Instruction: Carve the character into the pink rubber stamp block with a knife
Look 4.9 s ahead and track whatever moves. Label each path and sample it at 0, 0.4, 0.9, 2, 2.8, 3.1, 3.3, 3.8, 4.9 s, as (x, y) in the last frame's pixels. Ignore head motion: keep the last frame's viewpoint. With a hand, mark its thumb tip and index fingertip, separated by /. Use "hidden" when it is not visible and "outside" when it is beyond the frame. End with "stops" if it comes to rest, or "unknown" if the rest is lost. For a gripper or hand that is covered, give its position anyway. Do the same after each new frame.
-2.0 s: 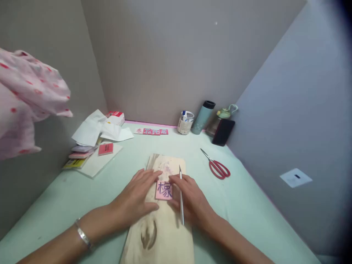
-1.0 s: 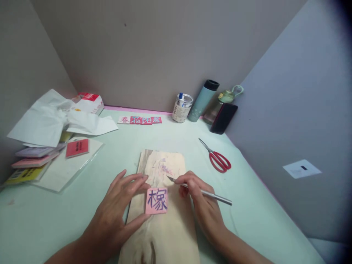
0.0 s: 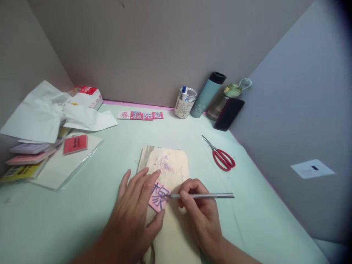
silver craft knife: (200, 196) (200, 202) (198, 206) (198, 213) (200, 224) (199, 224) (201, 219) (200, 224) (200, 233)
left hand: (155, 201)/(160, 176) (150, 206)/(153, 181) (151, 207)/(153, 182) (151, 207)/(153, 183) stops
right hand: (181, 190)/(181, 198) (176, 197)/(175, 203) (169, 203)/(176, 210) (171, 207)/(177, 215) (174, 209)/(177, 219) (174, 209)/(178, 220) (174, 208)/(179, 218) (173, 211)/(177, 221) (174, 215)/(176, 224)

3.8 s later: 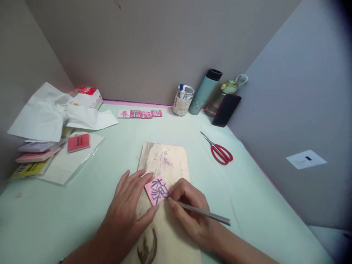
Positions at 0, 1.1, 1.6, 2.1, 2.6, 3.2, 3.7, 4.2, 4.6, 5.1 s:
pink rubber stamp block with purple character: (157, 191) (157, 191) (157, 190) (156, 190) (155, 197) (154, 199) (154, 199) (155, 200) (156, 203) (155, 203)
silver craft knife: (198, 210) (198, 219) (201, 212) (199, 210) (198, 219) (197, 230) (196, 231) (199, 226) (200, 220) (200, 207)
left hand: (150, 198)/(153, 178) (151, 198)/(154, 178) (151, 199)/(153, 178) (152, 199)/(153, 178) (158, 205)/(154, 179) (152, 207)/(155, 184) (155, 207)/(153, 186) (156, 208)/(152, 187) (161, 208)/(151, 196) (158, 209)/(150, 196)
right hand: (173, 200)/(177, 209) (174, 204)/(176, 211) (177, 198)/(181, 207) (176, 196)/(180, 206) (174, 200)/(176, 207) (172, 206)/(176, 215) (174, 207)/(178, 218) (174, 204)/(179, 214) (171, 199)/(179, 209) (172, 195)/(179, 202)

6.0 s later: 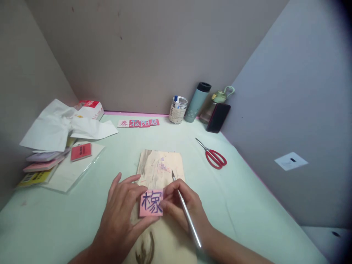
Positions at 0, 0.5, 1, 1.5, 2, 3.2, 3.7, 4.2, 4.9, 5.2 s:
pink rubber stamp block with purple character: (152, 204) (151, 208) (150, 211) (153, 209) (156, 209) (153, 211) (154, 203) (154, 200) (155, 199) (154, 202)
silver craft knife: (186, 210) (184, 217) (182, 224) (176, 215) (177, 214) (183, 222) (186, 214) (190, 207) stops
left hand: (154, 208)/(148, 193) (153, 206)/(155, 208) (148, 205)/(151, 211) (146, 210)/(150, 220) (146, 209)/(154, 219) (148, 205)/(150, 213) (147, 207)/(152, 216) (138, 191)/(137, 195) (139, 189)/(141, 189) (148, 195)/(146, 182)
right hand: (161, 204)/(168, 199) (158, 208)/(168, 206) (159, 211)/(166, 215) (160, 214)/(164, 223) (159, 213)/(164, 221) (154, 209)/(167, 209) (157, 203)/(170, 200) (163, 198)/(174, 197) (165, 196)/(176, 195) (162, 198)/(173, 196)

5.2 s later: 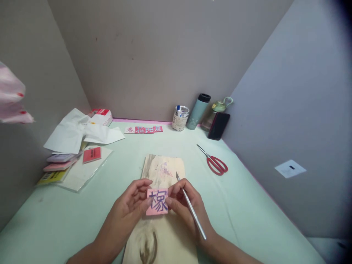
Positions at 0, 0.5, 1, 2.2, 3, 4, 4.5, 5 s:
pink rubber stamp block with purple character: (157, 202) (158, 205) (153, 211) (161, 207) stops
silver craft knife: (190, 206) (190, 210) (186, 221) (193, 207) (189, 218) (185, 216) (187, 219) (191, 219)
left hand: (152, 195)/(150, 184) (154, 199)/(153, 194) (153, 204)/(148, 203) (155, 218)/(156, 194) (160, 221)/(157, 193) (160, 216)/(157, 193) (159, 214)/(157, 194) (158, 220)/(160, 194)
right hand: (165, 197)/(175, 197) (165, 199)/(174, 199) (165, 206)/(171, 208) (171, 198)/(170, 202) (167, 205)/(168, 210) (166, 202)/(166, 210) (168, 204)/(167, 211) (169, 208)/(165, 209)

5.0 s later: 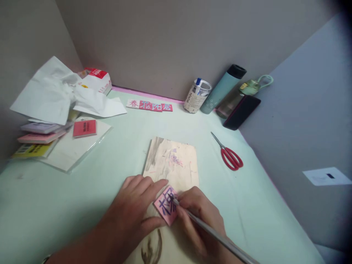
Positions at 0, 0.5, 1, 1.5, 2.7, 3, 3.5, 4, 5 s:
silver craft knife: (213, 232) (207, 236) (198, 239) (208, 237) (205, 233) (208, 225) (205, 227) (205, 224) (206, 222)
left hand: (163, 214)/(169, 188) (165, 212)/(170, 188) (164, 215)/(173, 188) (168, 217)/(173, 190) (169, 215)/(172, 189) (172, 217)/(172, 190) (161, 207)/(164, 190) (156, 212)/(162, 192) (159, 206)/(158, 192)
right hand: (181, 208)/(177, 212) (177, 207)/(174, 217) (174, 209)/(172, 219) (180, 212)/(175, 221) (177, 209)/(175, 221) (177, 205)/(177, 219) (175, 207)/(176, 219) (173, 207)/(177, 221) (176, 211)/(184, 219)

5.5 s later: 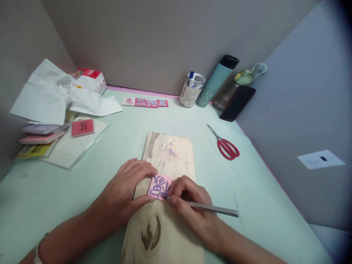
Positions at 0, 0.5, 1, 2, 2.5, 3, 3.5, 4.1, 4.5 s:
silver craft knife: (200, 206) (199, 208) (199, 207) (195, 229) (203, 214) (208, 214) (192, 198) (184, 202) (184, 200)
left hand: (157, 194)/(158, 175) (157, 194)/(158, 175) (157, 194)/(158, 176) (156, 189)/(153, 178) (156, 188)/(158, 180) (155, 190)/(161, 194) (156, 187)/(160, 194) (156, 194)/(162, 204) (146, 184)/(151, 188)
right hand: (173, 197)/(179, 204) (173, 198)/(178, 206) (172, 199)/(178, 207) (173, 208)/(172, 217) (174, 199)/(180, 207) (176, 196)/(181, 206) (167, 197)/(170, 172) (164, 199)/(162, 175) (167, 195)/(166, 177)

